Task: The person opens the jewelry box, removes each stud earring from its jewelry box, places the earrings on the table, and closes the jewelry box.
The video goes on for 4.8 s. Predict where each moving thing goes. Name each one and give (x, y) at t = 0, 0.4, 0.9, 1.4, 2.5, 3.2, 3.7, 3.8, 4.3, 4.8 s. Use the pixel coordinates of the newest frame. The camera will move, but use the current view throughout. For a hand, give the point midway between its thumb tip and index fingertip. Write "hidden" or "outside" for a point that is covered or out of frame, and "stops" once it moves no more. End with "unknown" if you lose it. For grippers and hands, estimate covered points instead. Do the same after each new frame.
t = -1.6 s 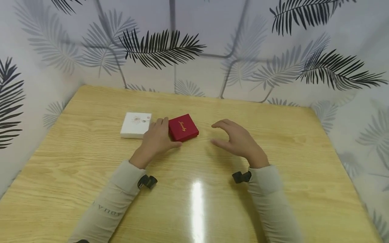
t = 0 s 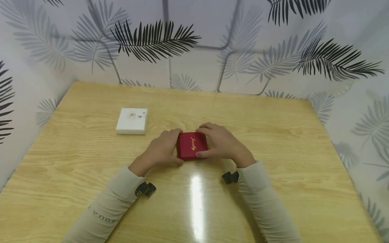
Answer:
right hand: (197, 141) (194, 145) stops

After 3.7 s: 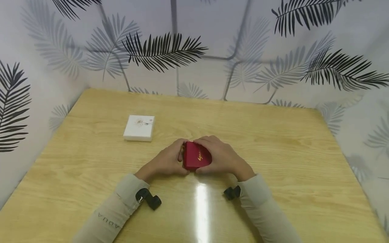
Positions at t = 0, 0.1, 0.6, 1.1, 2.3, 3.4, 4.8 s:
right hand: (195, 154) (195, 154) (196, 153) (197, 154) (195, 156) (203, 152) (199, 155)

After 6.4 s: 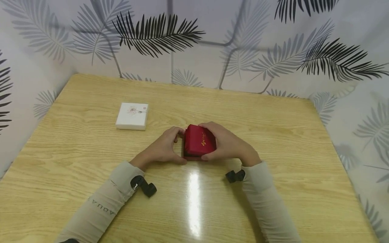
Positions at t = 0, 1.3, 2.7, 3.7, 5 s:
red jewelry box lid with gold lettering: (200, 140) (226, 121) (240, 119) (242, 117) (240, 120)
red jewelry box base with black insert: (194, 157) (197, 149) stops
right hand: (201, 140) (225, 123) (238, 119) stops

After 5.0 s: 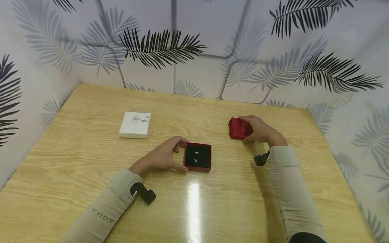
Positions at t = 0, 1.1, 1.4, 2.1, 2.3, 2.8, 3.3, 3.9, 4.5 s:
right hand: (238, 128) (232, 127) (229, 128) (207, 141) (203, 144) (197, 149) stops

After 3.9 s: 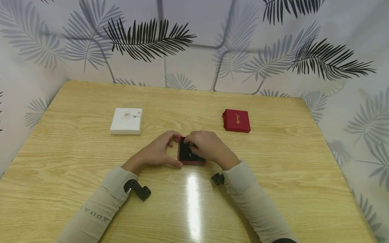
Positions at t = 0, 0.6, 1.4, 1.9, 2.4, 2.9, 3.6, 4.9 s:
small silver stud earring: hidden hidden hidden hidden (191, 143) (202, 134) (220, 126) (236, 131)
right hand: (189, 144) (191, 145) (191, 143) (192, 145) (194, 142) (204, 134) (221, 127) (236, 131)

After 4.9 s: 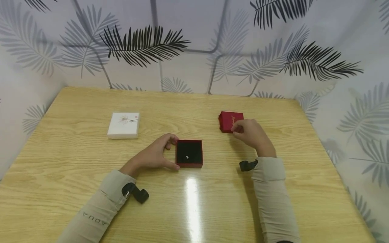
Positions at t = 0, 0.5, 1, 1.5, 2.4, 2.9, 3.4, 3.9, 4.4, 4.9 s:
right hand: (232, 132) (227, 135) (226, 136) (226, 136) (226, 136) (227, 135) (216, 133) (202, 140) (192, 148) (189, 152)

